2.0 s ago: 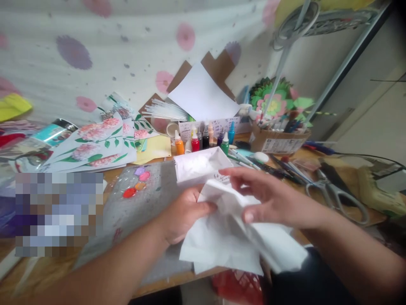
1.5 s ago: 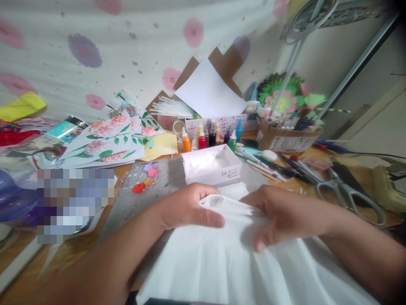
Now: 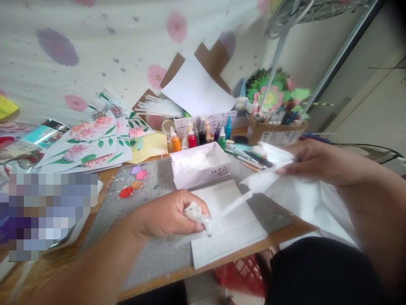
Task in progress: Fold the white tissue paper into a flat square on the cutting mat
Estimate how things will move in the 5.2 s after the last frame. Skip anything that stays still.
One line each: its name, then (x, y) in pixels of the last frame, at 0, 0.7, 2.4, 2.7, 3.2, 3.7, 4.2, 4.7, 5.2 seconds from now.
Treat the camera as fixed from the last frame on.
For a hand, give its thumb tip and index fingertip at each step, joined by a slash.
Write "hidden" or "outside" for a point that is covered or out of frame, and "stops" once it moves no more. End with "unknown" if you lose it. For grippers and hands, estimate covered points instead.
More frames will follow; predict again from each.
white tissue sheet: (200, 217) (186, 214) (204, 212) (220, 228) (223, 215) (229, 218) (225, 222) stops
white tissue sheet: (301, 191) (307, 169) (286, 157) stops
left hand: (206, 232)/(208, 233) (201, 209)/(200, 200) (212, 201)/(207, 174) (219, 200)/(211, 177) (205, 197)/(206, 185) (207, 202)/(208, 198) (198, 208)/(202, 197) (194, 202)/(197, 200) (195, 201)/(199, 197)
right hand: (273, 172)/(275, 176) (287, 144)/(290, 141) (287, 275)/(266, 245) (232, 198)/(231, 168) (230, 190)/(225, 179) (240, 199)/(232, 193) (240, 205)/(232, 199) (242, 200)/(228, 190) (240, 198)/(228, 188)

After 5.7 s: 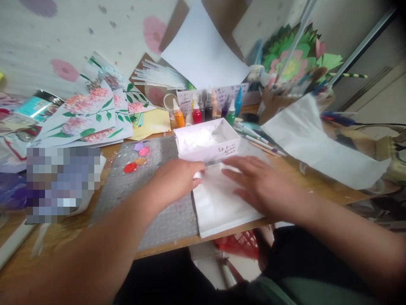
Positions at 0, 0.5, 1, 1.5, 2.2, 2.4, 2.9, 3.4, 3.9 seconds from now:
white tissue sheet: (303, 134) (303, 134) (303, 134) (300, 129) (269, 169) (245, 187) (214, 201) (210, 183) (234, 195)
white tissue sheet: (357, 168) (357, 168) (357, 168) (350, 164) (321, 208) (286, 239) (263, 238) (269, 231) (270, 225)
left hand: (198, 179)/(203, 175) (201, 169)/(202, 173) (240, 225)/(241, 181) (241, 226)/(245, 189) (236, 186)/(223, 142) (214, 156)/(214, 154) (182, 133)/(182, 131) (181, 134)/(176, 129) (222, 203)/(244, 168)
right hand: (236, 188)/(222, 172) (217, 247)/(209, 190) (234, 240)/(221, 186) (296, 130)/(322, 116) (271, 164)/(244, 131) (244, 187)/(226, 134) (231, 199)/(224, 192) (234, 226)/(236, 223) (234, 200)/(229, 206)

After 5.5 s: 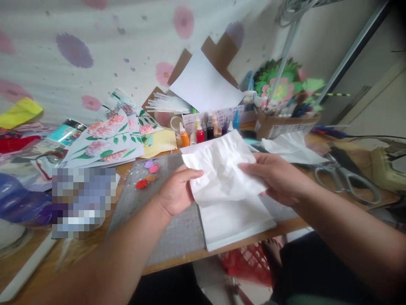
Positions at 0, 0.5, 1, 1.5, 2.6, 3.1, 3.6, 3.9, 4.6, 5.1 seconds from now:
white tissue sheet: (223, 168) (235, 196) (234, 207) (234, 211) (234, 211) (237, 210) (237, 210) (237, 210) hidden hidden
white tissue sheet: (292, 148) (292, 148) (292, 148) (292, 148) (292, 148) (292, 148) (297, 145) (301, 143) (232, 198) (236, 207)
left hand: (205, 173)/(211, 161) (214, 186)/(213, 160) (209, 195)/(218, 187) (207, 194)/(213, 186) (200, 191)/(201, 191) (247, 207)/(254, 197) (273, 245)/(268, 200) (268, 219)/(256, 176) (213, 199)/(186, 172) (210, 207)/(202, 180)
right hand: (236, 167)/(239, 172) (250, 197)/(245, 169) (257, 208)/(249, 207) (264, 213)/(247, 199) (264, 215)/(247, 199) (296, 154)/(291, 160) unknown

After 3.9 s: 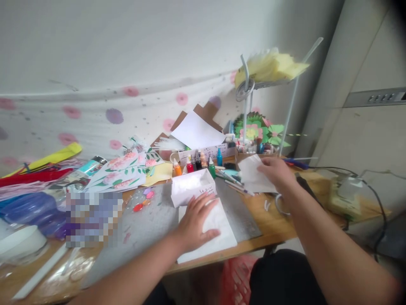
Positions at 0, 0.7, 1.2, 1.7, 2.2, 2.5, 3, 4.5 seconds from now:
white tissue sheet: (255, 174) (202, 216) (208, 226) (208, 227) (211, 225) stops
left hand: (223, 232)/(221, 199) (187, 216)/(172, 196) (188, 226)/(185, 203) (184, 222)/(189, 212) (211, 233)/(211, 216) (213, 234)/(207, 212) (214, 245)/(199, 212) (197, 262)/(198, 236)
right hand: (255, 166)/(254, 166) (214, 198)/(218, 199) (220, 210)/(223, 205) (221, 211)/(224, 206) (221, 210)/(224, 207) (222, 195)/(223, 196) (203, 232)/(207, 206) (216, 276)/(211, 227)

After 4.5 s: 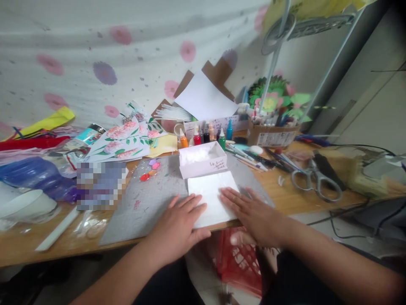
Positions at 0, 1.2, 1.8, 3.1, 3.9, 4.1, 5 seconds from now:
stack of white tissues: (214, 199) (215, 200) (210, 177) (209, 175) (184, 137) (181, 141) (179, 140)
large gray-handled scissors: (311, 176) (311, 176) (311, 176) (311, 176) (310, 168) (338, 180) hidden
left hand: (208, 230)/(208, 207) (199, 203)/(190, 179) (202, 178)/(202, 176) (197, 178)/(200, 174) (185, 148)/(185, 138) (183, 151)/(183, 142) (171, 145)/(175, 140)
right hand: (229, 243)/(221, 199) (214, 188)/(213, 186) (221, 173)/(222, 167) (217, 169)/(219, 181) (305, 177)/(314, 173) (333, 185)/(344, 177) unknown

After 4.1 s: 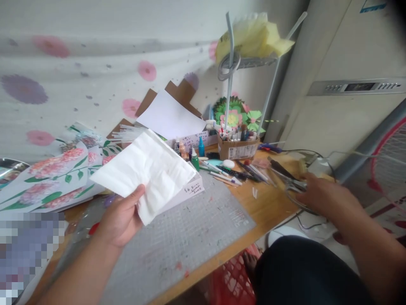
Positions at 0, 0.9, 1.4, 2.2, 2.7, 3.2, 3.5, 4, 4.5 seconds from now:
stack of white tissues: (146, 174) (142, 173) (142, 174) (128, 172) (151, 182) (169, 189) (172, 200) (172, 215) (170, 201)
large gray-handled scissors: (296, 185) hidden hidden (208, 218) (173, 229) stops
left hand: (148, 186)/(148, 174) (131, 184)/(138, 173) (130, 184)/(137, 173) (122, 182)/(126, 171) (149, 191)/(155, 183) (139, 196)/(148, 186) (156, 209)/(158, 192) (147, 211)/(140, 218) (129, 188)/(143, 181)

